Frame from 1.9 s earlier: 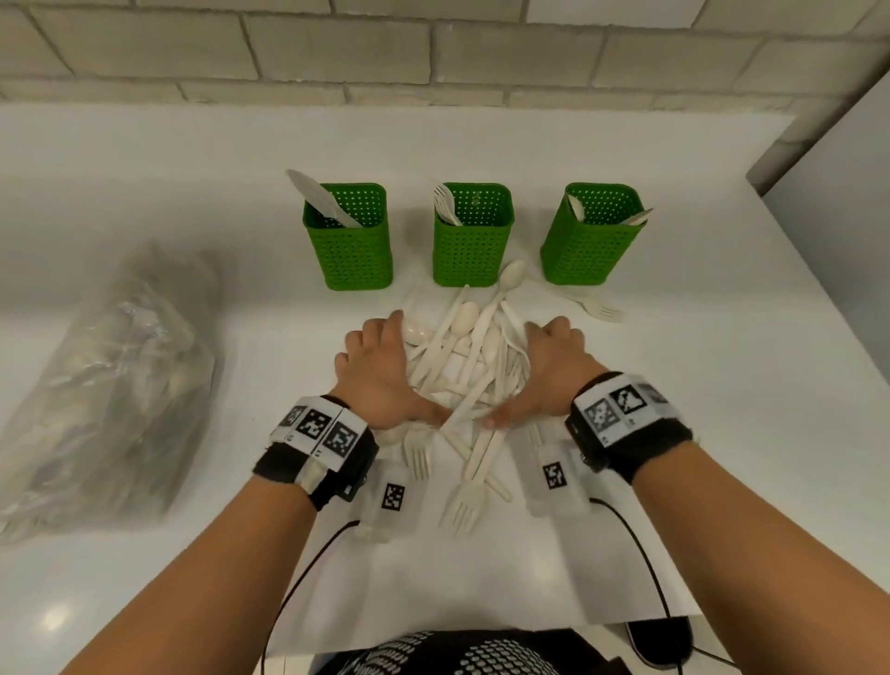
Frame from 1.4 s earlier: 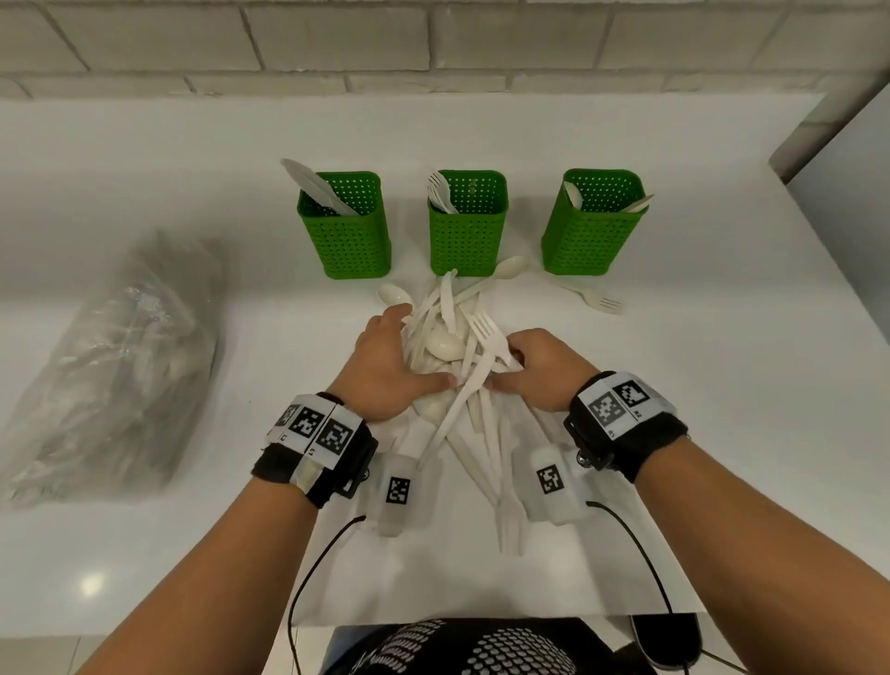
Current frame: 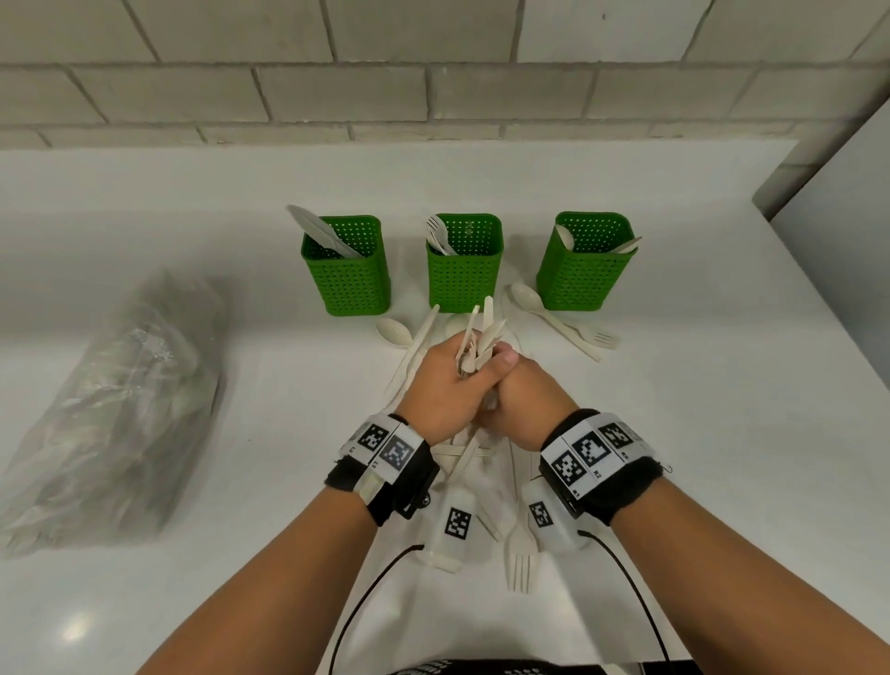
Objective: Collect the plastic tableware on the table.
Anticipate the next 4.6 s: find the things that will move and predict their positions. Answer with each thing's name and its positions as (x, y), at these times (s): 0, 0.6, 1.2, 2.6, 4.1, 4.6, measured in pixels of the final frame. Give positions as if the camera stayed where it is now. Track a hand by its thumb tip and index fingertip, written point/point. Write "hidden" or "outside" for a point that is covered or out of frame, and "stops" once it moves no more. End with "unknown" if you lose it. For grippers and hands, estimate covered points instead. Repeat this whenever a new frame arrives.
bunch of white plastic cutlery: (476, 351) (457, 351) (416, 333) (449, 431) (422, 353) (378, 336)
left hand: (506, 351)/(506, 348) (481, 373)/(467, 369) (483, 334)/(462, 325) (452, 485)/(423, 465) (458, 360)/(450, 383) (433, 345)/(435, 341)
right hand: (465, 398)/(467, 349) (542, 351)/(569, 319) (475, 360)/(482, 368) (466, 472)/(482, 431) (573, 304)/(524, 312) (426, 408)/(437, 410)

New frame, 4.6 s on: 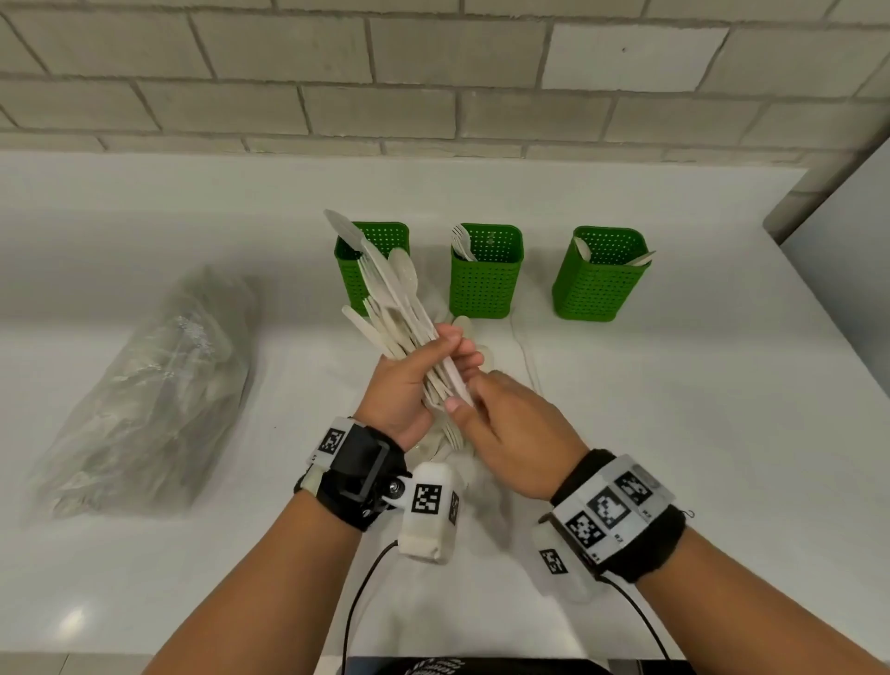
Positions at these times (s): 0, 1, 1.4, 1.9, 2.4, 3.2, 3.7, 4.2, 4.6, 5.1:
bunch of white plastic cutlery: (409, 327) (392, 324) (436, 349) (438, 358) (423, 304) (400, 312) (407, 315) (410, 322) (389, 317) (386, 325)
left hand: (458, 341)/(459, 337) (404, 353)/(395, 361) (437, 379)/(431, 384) (462, 398)/(450, 388) (467, 334)/(452, 301) (442, 353)/(434, 331) (437, 349)/(436, 324) (435, 352)/(433, 337) (430, 338)/(436, 315) (428, 334)/(443, 317)
right hand: (450, 398)/(458, 402) (463, 394)/(516, 379) (421, 432)/(458, 383) (431, 418)/(436, 406) (425, 351)/(441, 335) (430, 375)/(423, 303) (414, 251)/(443, 171) (420, 301)/(447, 238) (422, 379)/(429, 360) (406, 391)/(425, 349)

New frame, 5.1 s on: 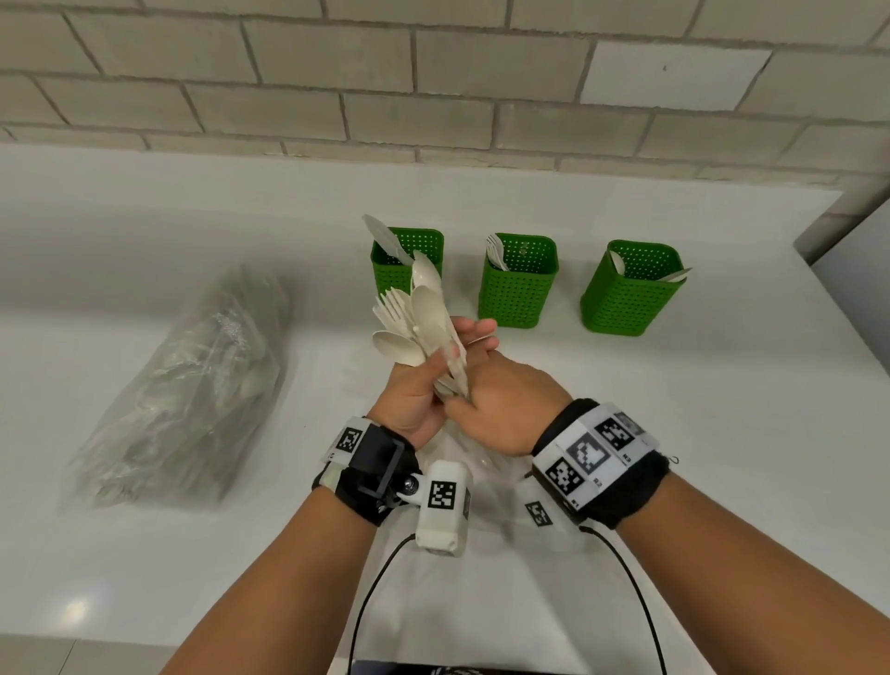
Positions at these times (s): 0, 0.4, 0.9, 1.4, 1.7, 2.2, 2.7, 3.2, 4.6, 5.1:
bunch of white plastic cutlery: (424, 331) (414, 330) (447, 378) (439, 354) (388, 341) (436, 351) (416, 354) (409, 347) (414, 322) (429, 340)
second bunch of white plastic cutlery: hidden hidden hidden hidden hidden hidden hidden hidden (544, 331) (506, 344)
left hand: (472, 342)/(481, 325) (468, 348)/(451, 332) (453, 423)/(421, 392) (442, 409)/(423, 384) (426, 371)/(422, 329) (485, 355)/(481, 350) (453, 355)/(451, 340) (443, 348)/(437, 346) (458, 335)/(446, 322) (467, 354)/(466, 326)
right hand: (440, 398)/(457, 357) (461, 423)/(471, 359) (574, 501)/(579, 492) (495, 493)/(495, 491) (510, 431)/(532, 440) (474, 381)/(474, 382) (535, 339)/(537, 331) (486, 415)/(495, 390) (518, 326)/(518, 364) (471, 356)/(465, 359)

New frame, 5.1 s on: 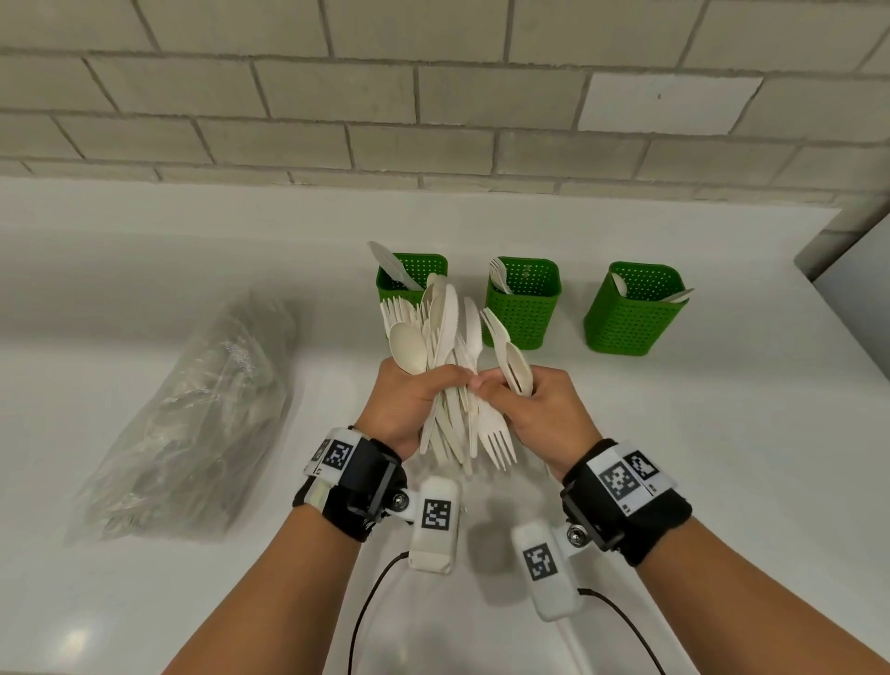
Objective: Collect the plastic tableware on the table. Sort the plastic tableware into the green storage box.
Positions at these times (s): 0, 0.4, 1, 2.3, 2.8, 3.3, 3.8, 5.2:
bunch of white plastic cutlery: (435, 365) (424, 363) (406, 351) (277, 384) (308, 384) (406, 376) (424, 379) (465, 371)
second bunch of white plastic cutlery: (512, 367) (552, 326) (519, 334) (406, 595) (476, 384) (531, 347) (534, 327) (563, 317)
left hand: (472, 378)/(472, 350) (462, 381)/(454, 359) (441, 362)/(443, 349) (320, 383)/(322, 367) (348, 386)/(347, 364) (438, 397)/(442, 367) (456, 388)/(464, 381) (503, 379)/(506, 365)
right hand: (477, 380)/(471, 383) (533, 320)/(525, 337) (493, 356)/(515, 371) (428, 577)/(415, 584) (463, 434)/(480, 433) (478, 355)/(479, 357) (492, 320)/(495, 325) (518, 308)/(514, 324)

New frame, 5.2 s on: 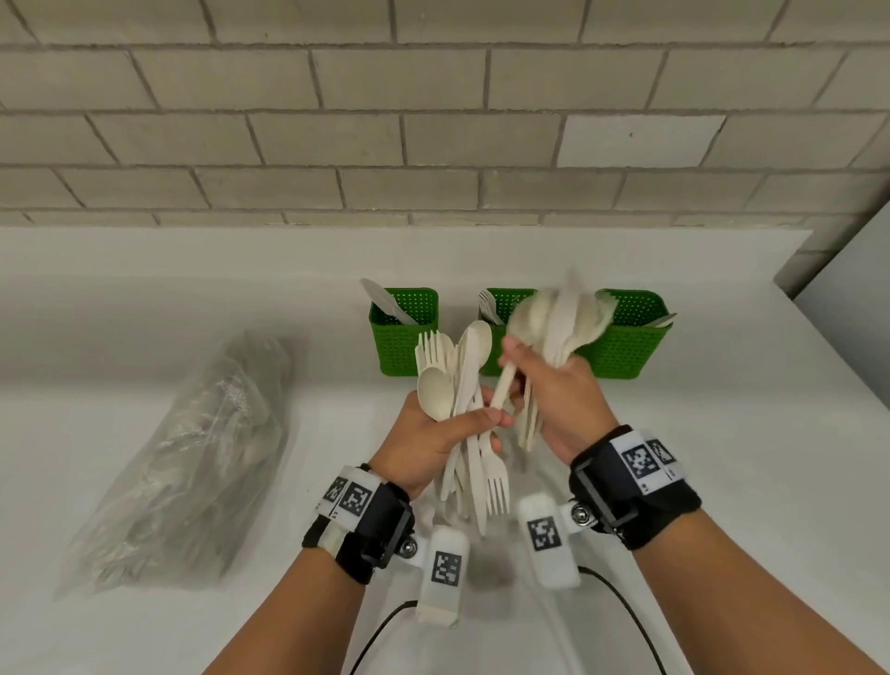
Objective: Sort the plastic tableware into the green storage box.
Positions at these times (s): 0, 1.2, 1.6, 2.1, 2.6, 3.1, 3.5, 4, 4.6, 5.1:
bunch of white plastic cutlery: (458, 404) (434, 379) (425, 368) (446, 393) (442, 398) (440, 386) (423, 385) stops
second bunch of white plastic cutlery: (551, 348) (571, 322) (500, 369) (529, 357) (551, 350) (525, 364) (576, 351) (539, 351) (533, 347) (559, 344)
left hand: (496, 411)/(498, 397) (470, 374)/(465, 364) (460, 358)/(463, 351) (493, 400)/(504, 407) (485, 401)/(498, 404) (480, 386)/(487, 398) (458, 389)/(469, 399) (472, 394)/(481, 403) (475, 393)/(485, 402) (472, 380)/(483, 393)
right hand: (507, 340)/(504, 356) (518, 313)/(524, 337) (470, 401)/(481, 412) (483, 365)/(497, 385) (518, 332)/(499, 353) (472, 386)/(483, 383) (520, 347)/(538, 349) (492, 361)/(497, 375) (476, 374)/(491, 380) (506, 345)/(508, 351)

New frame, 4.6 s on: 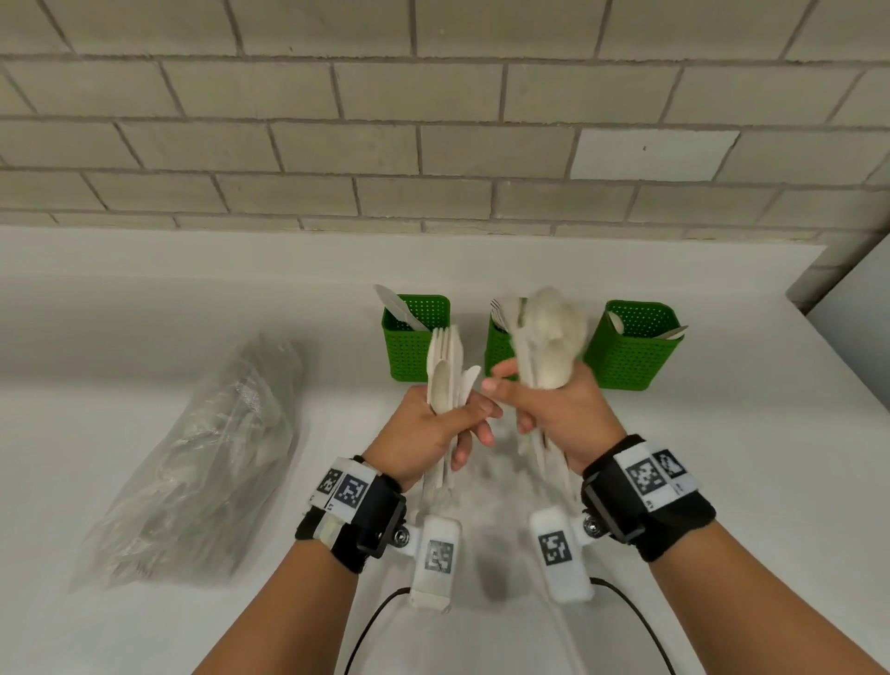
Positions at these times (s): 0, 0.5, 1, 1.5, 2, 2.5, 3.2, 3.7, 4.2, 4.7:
bunch of white plastic cutlery: (446, 390) (441, 389) (442, 390) (461, 398) (440, 383) (444, 378) (427, 361) (452, 385) (451, 372) (465, 373)
second bunch of white plastic cutlery: (545, 356) (571, 353) (567, 354) (536, 353) (564, 349) (577, 350) (510, 384) (577, 338) (573, 344) (557, 359)
left hand: (486, 401)/(496, 409) (484, 387)/(494, 400) (480, 389)/(493, 406) (502, 421)/(508, 431) (482, 389)/(486, 405) (477, 386)/(475, 399) (467, 365)/(462, 397) (489, 387)/(507, 409) (486, 381)/(488, 398) (495, 381)/(506, 405)
right hand: (488, 381)/(502, 388) (518, 353)/(520, 359) (509, 360)/(515, 361) (489, 375)/(505, 390) (514, 347)/(513, 353) (524, 348)/(529, 342) (482, 431)/(486, 402) (510, 350)/(530, 351) (514, 354)/(529, 355) (506, 377)/(513, 360)

